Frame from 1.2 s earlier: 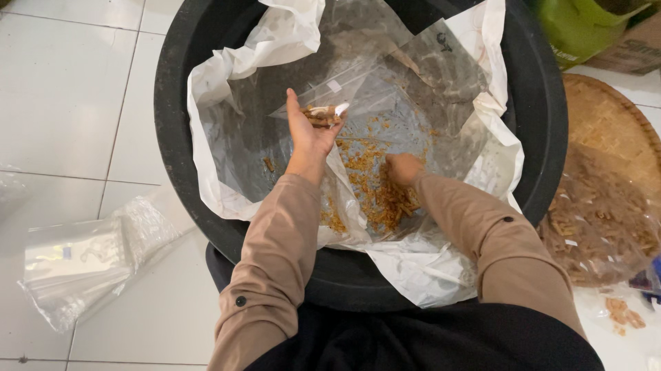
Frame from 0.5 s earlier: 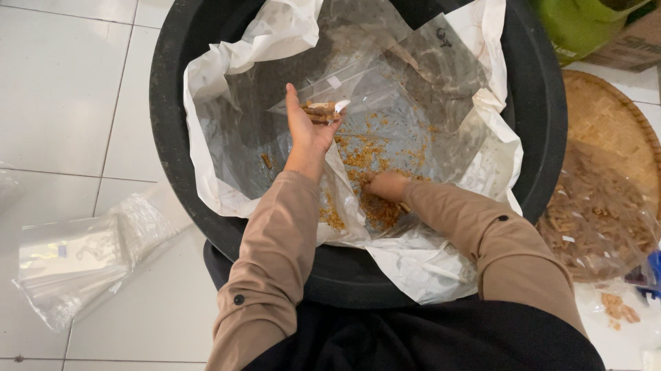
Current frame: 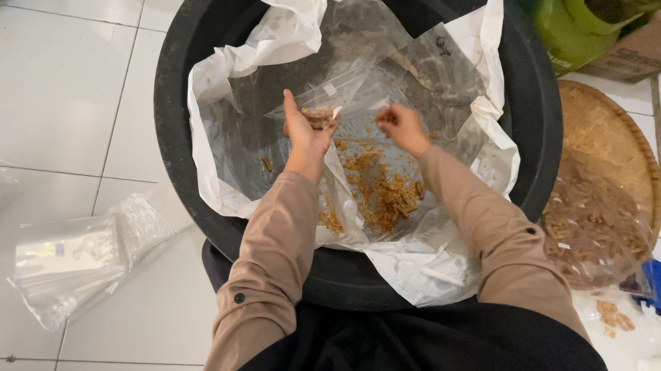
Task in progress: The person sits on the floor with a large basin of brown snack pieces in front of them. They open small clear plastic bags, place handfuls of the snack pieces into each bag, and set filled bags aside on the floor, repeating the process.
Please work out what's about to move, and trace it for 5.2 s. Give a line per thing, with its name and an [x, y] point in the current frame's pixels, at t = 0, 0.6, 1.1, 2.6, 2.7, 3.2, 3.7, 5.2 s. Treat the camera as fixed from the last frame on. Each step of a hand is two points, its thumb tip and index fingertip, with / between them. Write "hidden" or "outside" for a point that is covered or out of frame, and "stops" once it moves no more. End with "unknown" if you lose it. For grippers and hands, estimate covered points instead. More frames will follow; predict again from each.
small clear plastic bag of snack pieces: [326, 105] [334, 105] [327, 104] [353, 123] [356, 124] [346, 117] stops
handful of brown snack pieces: hidden hidden hidden [436, 112] [416, 119] hidden hidden hidden
left hand: [285, 93]/[305, 108] [289, 94]/[322, 102] [288, 92]/[317, 94] [317, 102]/[328, 115] [319, 99]/[344, 116] [304, 98]/[332, 105] [306, 96]/[331, 107] [300, 97]/[319, 108]
right hand: [377, 123]/[378, 119] [405, 108]/[414, 98] [380, 187]/[377, 180] [422, 115]/[427, 115] [425, 99]/[423, 101] [409, 185]/[416, 183] [420, 148]/[415, 146] [415, 106]/[419, 100]

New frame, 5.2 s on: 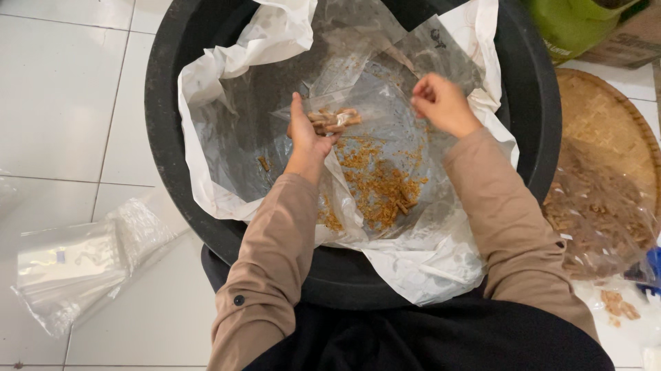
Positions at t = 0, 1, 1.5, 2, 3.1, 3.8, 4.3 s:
small clear plastic bag of snack pieces: [339, 113] [336, 111] [332, 111] [340, 117] [325, 91] stops
left hand: [294, 95]/[315, 106] [295, 94]/[312, 106] [291, 94]/[307, 106] [297, 97]/[312, 112] [272, 93]/[305, 91] [278, 92]/[308, 92] [277, 91]/[307, 89]
right hand: [411, 100]/[415, 94] [394, 150]/[396, 141] [390, 161]/[388, 151] [403, 90]/[394, 74] [376, 166]/[374, 158] [372, 166]/[364, 155] [362, 158]/[355, 149]

